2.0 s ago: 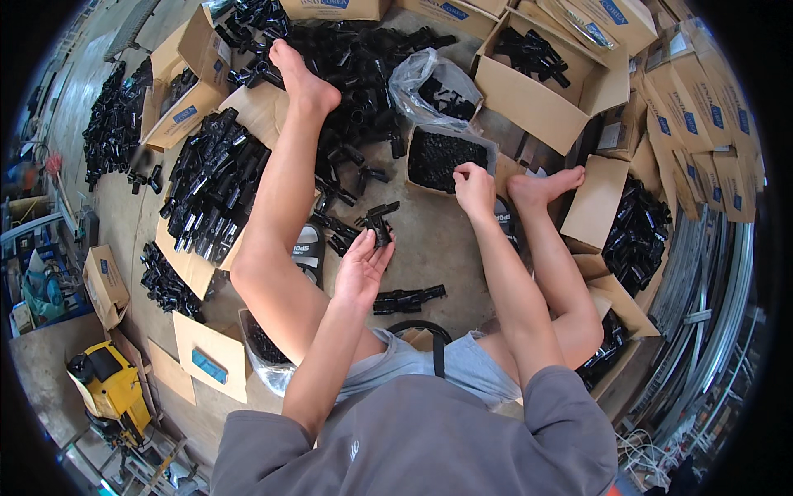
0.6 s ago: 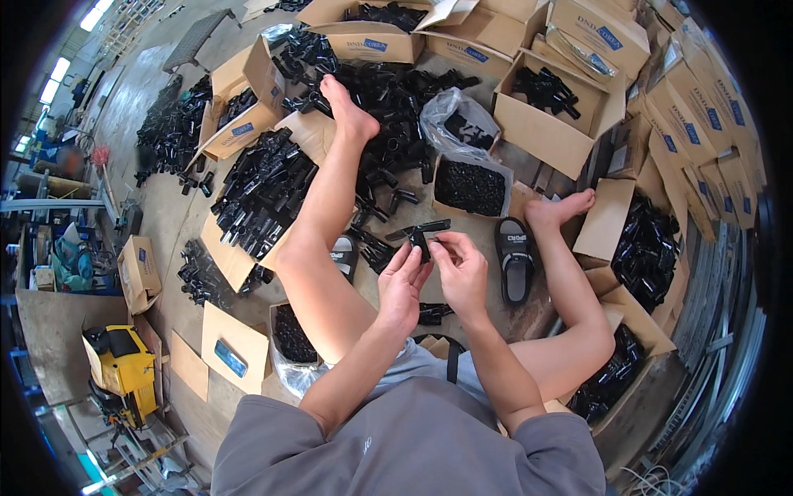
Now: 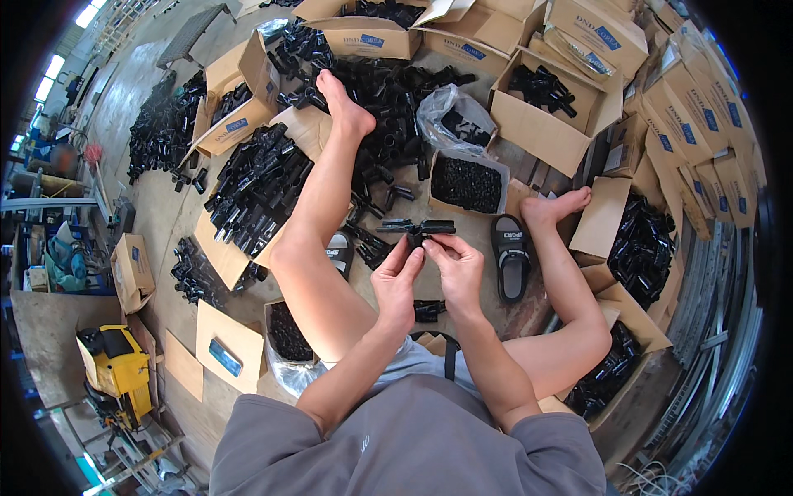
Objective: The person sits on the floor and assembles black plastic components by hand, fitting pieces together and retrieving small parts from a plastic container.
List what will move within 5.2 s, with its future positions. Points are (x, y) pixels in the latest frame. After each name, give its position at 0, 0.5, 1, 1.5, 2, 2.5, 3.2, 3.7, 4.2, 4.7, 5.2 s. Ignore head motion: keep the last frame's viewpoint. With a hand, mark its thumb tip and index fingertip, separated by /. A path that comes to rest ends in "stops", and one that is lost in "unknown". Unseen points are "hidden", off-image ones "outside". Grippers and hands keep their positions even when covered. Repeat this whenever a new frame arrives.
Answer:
black plastic multi-tube joint assembly: (416, 231) (416, 230) (419, 230) (428, 232) (431, 232) (429, 236) (443, 249) (371, 212) (357, 232) (409, 247) (425, 256)
left hand: (418, 252)/(410, 234) (421, 252)/(407, 236) (424, 251)/(411, 233) (429, 252)/(418, 233) (432, 251)/(421, 234) (432, 255)/(421, 238) (428, 255)/(430, 241) (385, 220)/(376, 197) (367, 234)/(364, 219) (396, 234)/(408, 229) (418, 248)/(422, 237)
right hand: (427, 243)/(429, 234) (431, 243)/(430, 239) (436, 241)/(434, 236) (441, 244)/(438, 241) (443, 244)/(440, 239) (444, 246)/(442, 241) (458, 254)/(459, 245) (420, 247)/(425, 232) (413, 256)/(408, 246) (431, 273)/(429, 265) (448, 286)/(444, 281)

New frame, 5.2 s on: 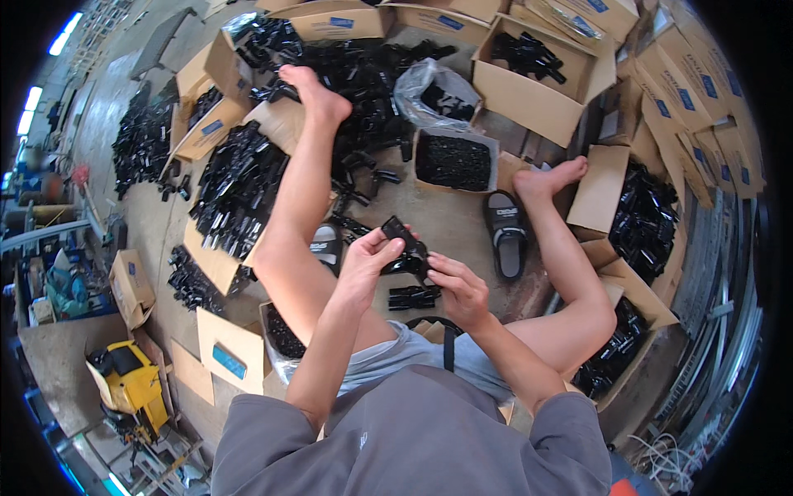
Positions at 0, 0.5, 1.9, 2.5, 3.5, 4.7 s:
black plastic multi-tube joint assembly: (408, 248) (387, 239) (406, 250) (414, 256) (416, 269) (397, 261)
left hand: (399, 240)/(403, 227) (382, 235)/(381, 220) (398, 248)/(404, 232) (408, 251)/(414, 239) (414, 248)/(422, 250) (389, 244)/(401, 234)
right hand: (435, 277)/(430, 273) (454, 170)/(450, 162) (421, 248)/(425, 240) (431, 255)/(430, 245) (422, 261)/(417, 255) (452, 165)/(455, 163)

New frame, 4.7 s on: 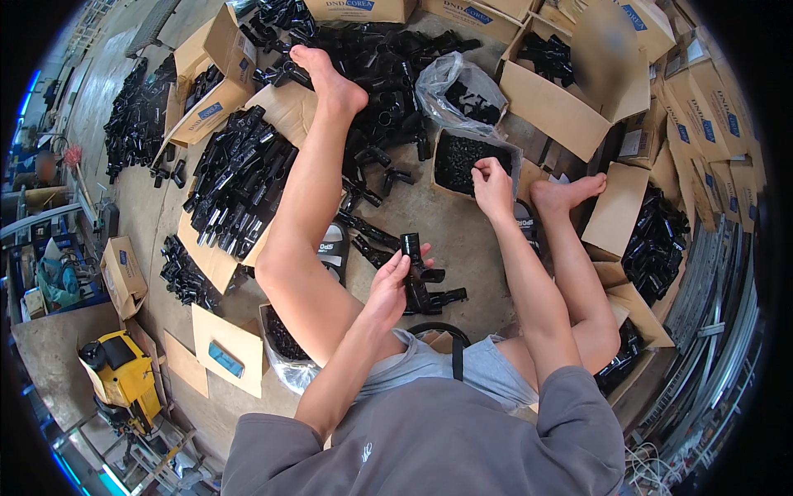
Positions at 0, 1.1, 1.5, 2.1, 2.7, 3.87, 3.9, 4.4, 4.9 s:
black plastic multi-tube joint assembly: (414, 273) (438, 266) (440, 267) (441, 267) (445, 267) (446, 278) stops
left hand: (408, 255)/(419, 243) (437, 274)/(431, 240) (439, 274)/(433, 241) (440, 275)/(434, 241) (442, 276)/(437, 241) (441, 285)/(447, 264) (440, 291)/(448, 273) (447, 302)/(452, 291) (447, 302)/(448, 291)
right hand: (475, 171)/(478, 168) (454, 279)/(456, 267) (454, 279)/(456, 269) (456, 277)/(459, 270) (459, 281)/(462, 272) (464, 277)/(458, 270) (466, 277)/(459, 272) (470, 281)/(469, 264) (466, 282)/(464, 265)

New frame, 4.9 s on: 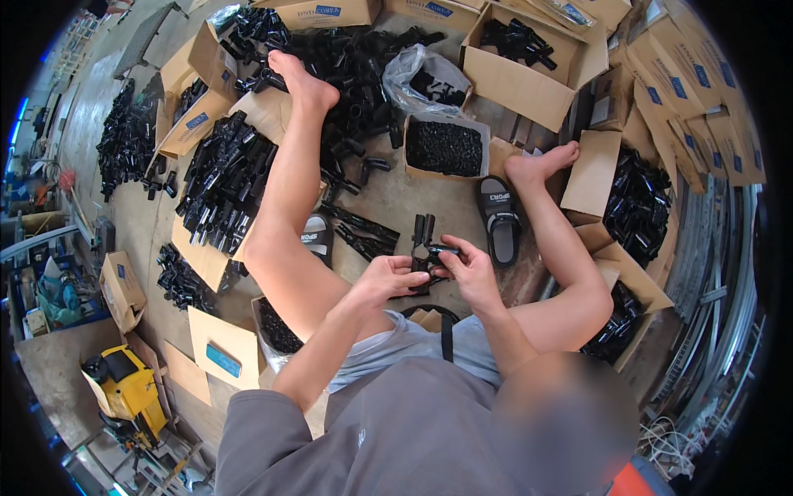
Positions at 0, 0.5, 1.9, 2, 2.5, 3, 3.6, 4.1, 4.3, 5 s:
black plastic multi-tube joint assembly: (426, 250) (411, 235) (405, 253) (403, 254) (403, 253) (394, 229) (386, 222) (384, 229) (391, 225) (403, 225)
left hand: (425, 273)/(427, 264) (413, 257)/(416, 250) (395, 265)/(392, 222) (395, 266)/(392, 223) (398, 266)/(390, 225) (388, 243)/(404, 240) (380, 237)/(397, 229) (379, 241)/(392, 235) (386, 238)/(399, 233) (408, 248)/(411, 235)
right hand: (442, 251)/(441, 238) (435, 223)/(435, 216) (408, 254)/(407, 248) (407, 255)/(407, 249) (413, 259)/(411, 253) (469, 178)/(469, 175) (458, 177)/(464, 172) (445, 175)/(451, 176) (443, 205)/(445, 197) (418, 240)/(416, 232)

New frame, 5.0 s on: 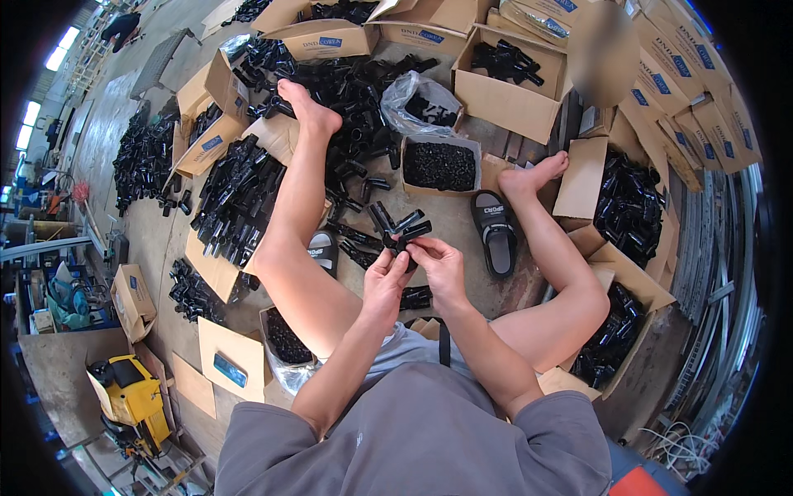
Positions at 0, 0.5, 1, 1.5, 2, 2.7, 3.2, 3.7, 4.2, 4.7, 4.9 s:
black plastic multi-tube joint assembly: (398, 233) (399, 233) (405, 232) (406, 231) (405, 231) (417, 245) (503, 91) hidden hidden hidden hidden
black plastic half-tube bracket: (430, 290) (430, 290) (430, 290) (430, 290) (430, 290) (430, 290) (430, 290) (430, 290) (430, 290) (412, 292) (414, 290)
left hand: (402, 253)/(406, 242) (405, 256)/(407, 245) (409, 254)/(412, 245) (411, 255)/(413, 239) (413, 256)/(412, 238) (416, 268)/(414, 249) (396, 252)/(398, 244) (359, 202)/(358, 196) (372, 244)/(373, 236) (367, 247)/(368, 238) (373, 231)/(372, 220)
right hand: (412, 247)/(410, 239) (416, 248)/(415, 240) (419, 248)/(419, 241) (420, 248)/(421, 240) (420, 249)/(421, 241) (425, 245)/(427, 241) (533, 105)/(527, 110) (487, 220)/(478, 214) (432, 300)/(432, 284) stops

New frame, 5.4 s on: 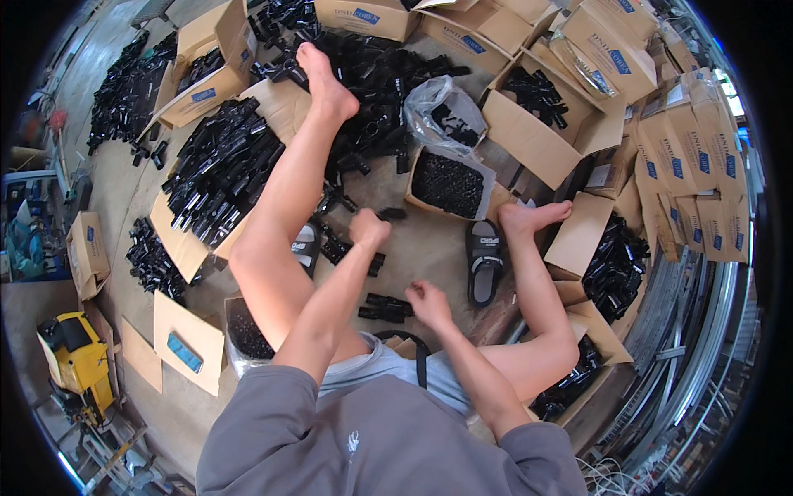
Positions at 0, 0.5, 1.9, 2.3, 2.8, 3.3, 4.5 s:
black plastic elbow piece: (389, 216) (429, 283) (404, 285) (402, 284) (376, 252) (357, 232) (387, 247)
black plastic half-tube bracket: (404, 305) (425, 307) (447, 298) (446, 293) (410, 246) (382, 217) (405, 222)
left hand: (386, 227)/(379, 223) (418, 293)/(411, 283) (418, 299)/(423, 283) (419, 301)/(423, 286) (395, 264)/(399, 260) (379, 244)/(383, 242) (381, 255)/(389, 231)
right hand: (411, 288)/(417, 281) (427, 279)/(422, 279) (431, 281)/(433, 276) (430, 280)/(430, 270) (456, 222)/(452, 214) (426, 193)/(427, 183) (418, 241)/(422, 232)

